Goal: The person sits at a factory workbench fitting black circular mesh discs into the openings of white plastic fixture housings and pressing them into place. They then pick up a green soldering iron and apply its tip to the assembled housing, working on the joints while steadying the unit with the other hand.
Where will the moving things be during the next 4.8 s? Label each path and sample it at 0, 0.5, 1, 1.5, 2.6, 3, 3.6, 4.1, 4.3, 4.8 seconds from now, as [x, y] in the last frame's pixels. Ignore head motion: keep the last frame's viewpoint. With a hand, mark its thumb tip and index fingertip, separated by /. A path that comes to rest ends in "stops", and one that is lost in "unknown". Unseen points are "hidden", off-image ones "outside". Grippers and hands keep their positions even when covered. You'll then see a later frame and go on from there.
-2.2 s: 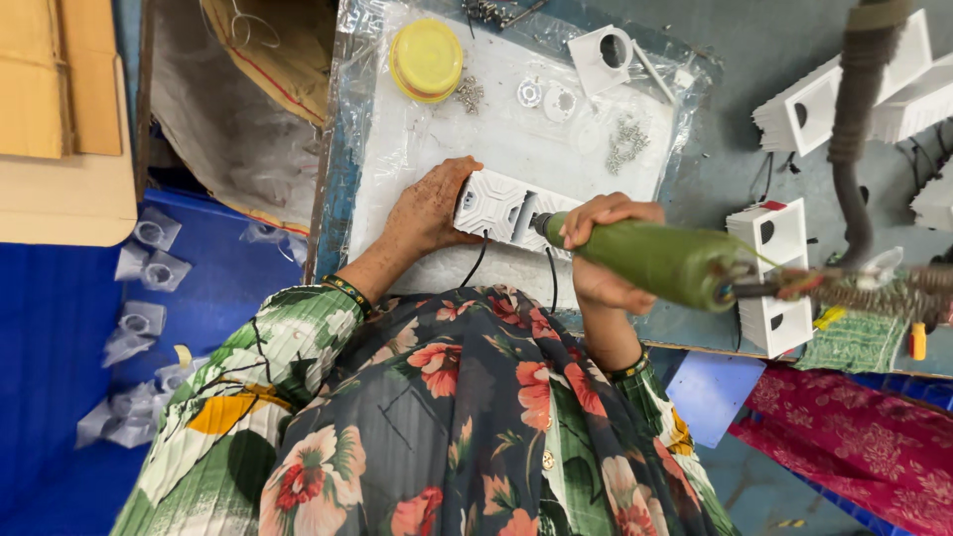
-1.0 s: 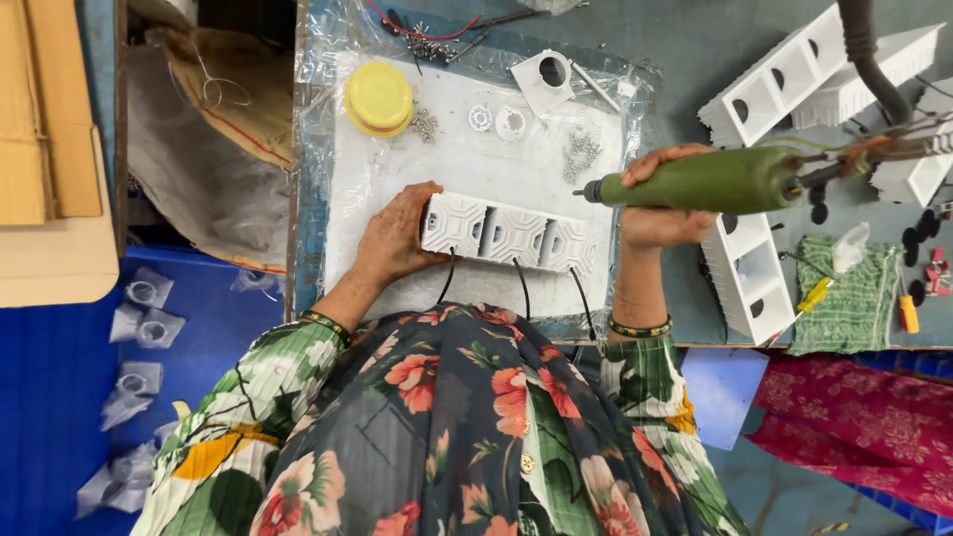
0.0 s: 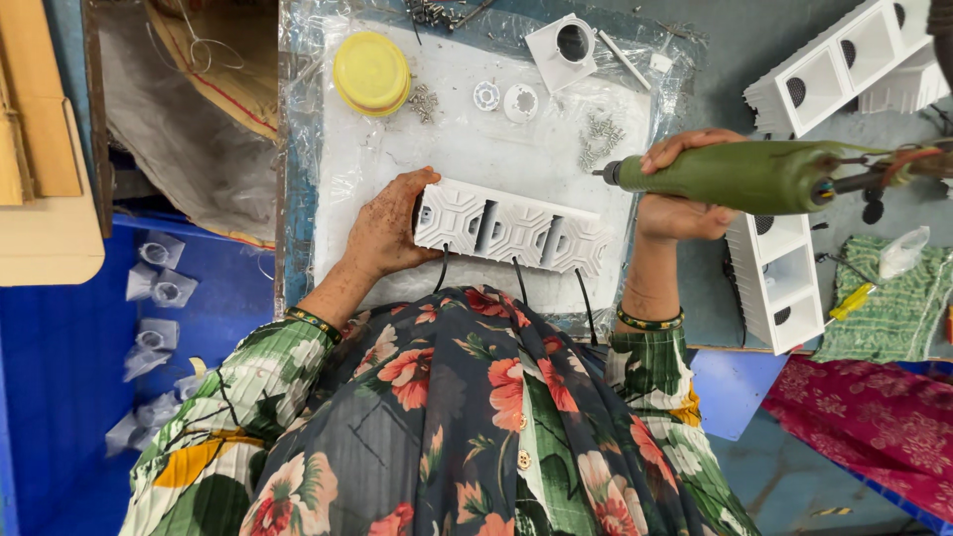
green electric screwdriver: [730, 176] [779, 214] [648, 242] [635, 224] [610, 229] [616, 228] [607, 232] stops
left hand: [442, 250]/[434, 177] [458, 242]/[442, 173] stops
right hand: [734, 215]/[700, 141] [801, 273]/[730, 167] [671, 299]/[598, 200] [650, 272]/[588, 191] [625, 276]/[567, 198] stops

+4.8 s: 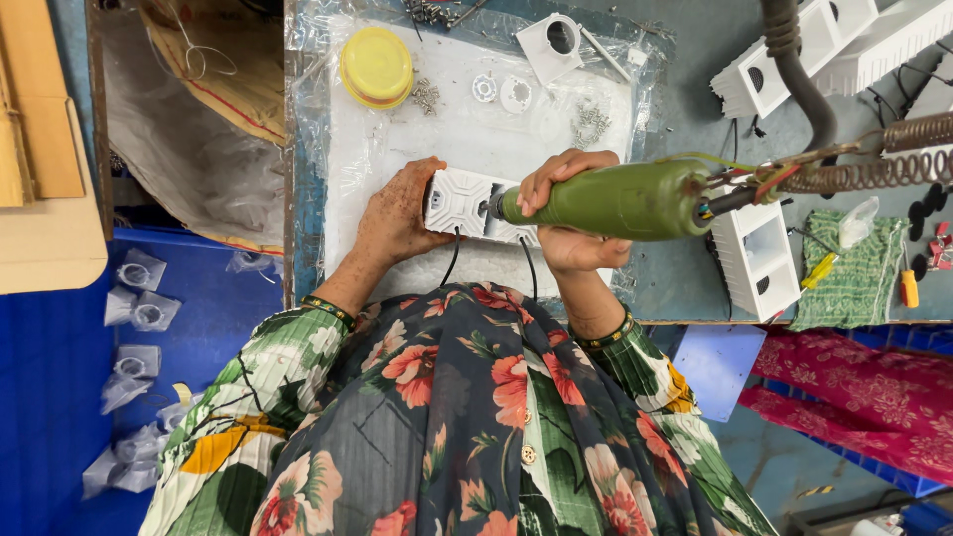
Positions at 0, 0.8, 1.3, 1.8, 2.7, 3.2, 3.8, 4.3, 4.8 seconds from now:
green electric screwdriver: [614, 199] [609, 200] [604, 197] [592, 226] [730, 162] [694, 144] [693, 144] [694, 140] [706, 142]
left hand: [455, 236]/[441, 165] [455, 236]/[439, 166] [456, 237]/[440, 166] [462, 239]/[444, 169] [455, 232]/[437, 164] [437, 247]/[430, 173] stops
right hand: [633, 242]/[570, 174] [627, 244]/[563, 175] [621, 241]/[557, 172] [604, 277]/[546, 195] [743, 217]/[688, 132] [705, 175]/[672, 120] [700, 176]/[670, 121] [704, 171]/[669, 117] [713, 178]/[678, 116]

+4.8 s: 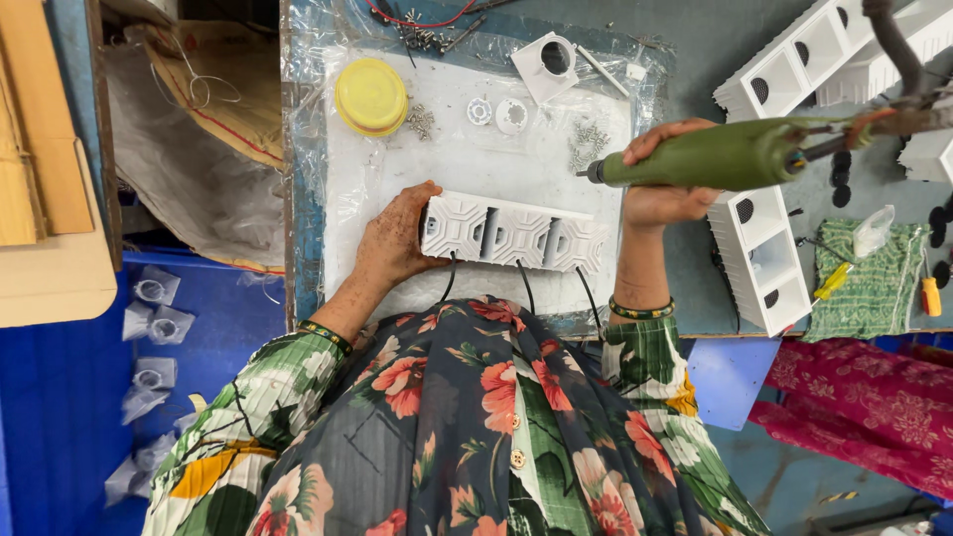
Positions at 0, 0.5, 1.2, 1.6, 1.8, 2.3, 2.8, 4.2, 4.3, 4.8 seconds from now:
green electric screwdriver: [707, 156] [736, 206] [621, 208] [608, 191] [606, 188] [603, 181] [583, 184] [589, 197] [592, 196] [598, 192]
left hand: [446, 261]/[436, 190] [461, 250]/[445, 183] [475, 246]/[462, 177] [488, 244]/[471, 174] stops
right hand: [715, 194]/[679, 129] [761, 264]/[685, 163] [657, 254]/[566, 177] [646, 233]/[559, 162] [643, 226]/[559, 160] [637, 224]/[559, 155] [611, 226]/[541, 158] [620, 241]/[547, 168] [623, 243]/[550, 169] [630, 232]/[557, 163]

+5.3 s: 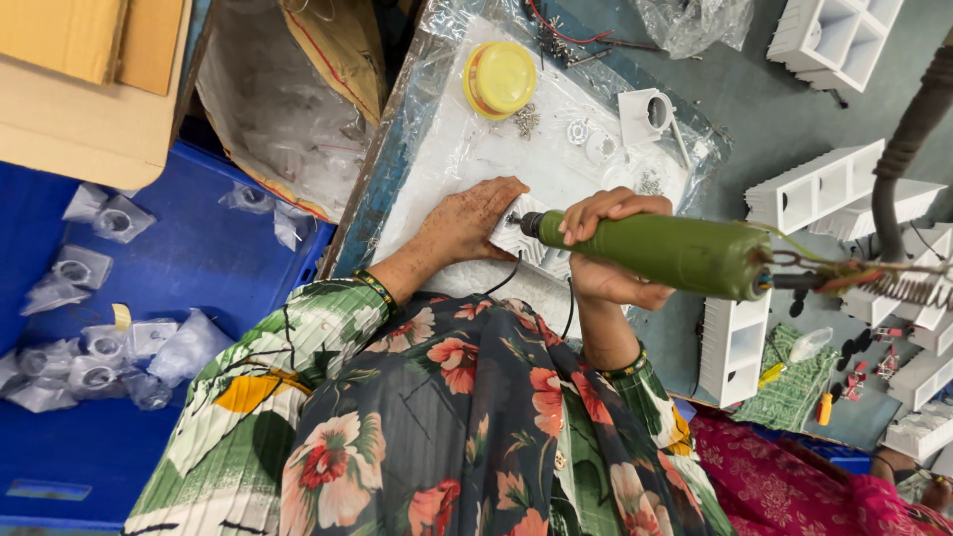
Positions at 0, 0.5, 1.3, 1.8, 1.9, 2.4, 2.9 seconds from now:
green electric screwdriver: [658, 249] [632, 249] [608, 226] [618, 201] [672, 218] [791, 304] [738, 336]
white three-section fixture housing with black wires: [548, 250] [531, 241] [528, 236] [533, 238] [547, 241] [526, 237] [509, 229]
left hand: [511, 258]/[524, 187] [508, 260]/[520, 188] [496, 244]/[510, 178] [492, 240]/[505, 175] [490, 240]/[503, 175] [469, 238]/[481, 170] [454, 232]/[465, 163]
right hand: [677, 296]/[621, 211] [642, 297]/[597, 210] [619, 271]/[582, 192] [635, 242]/[588, 172] [686, 269]/[635, 185] [787, 355]/[763, 258] [725, 386]/[700, 290]

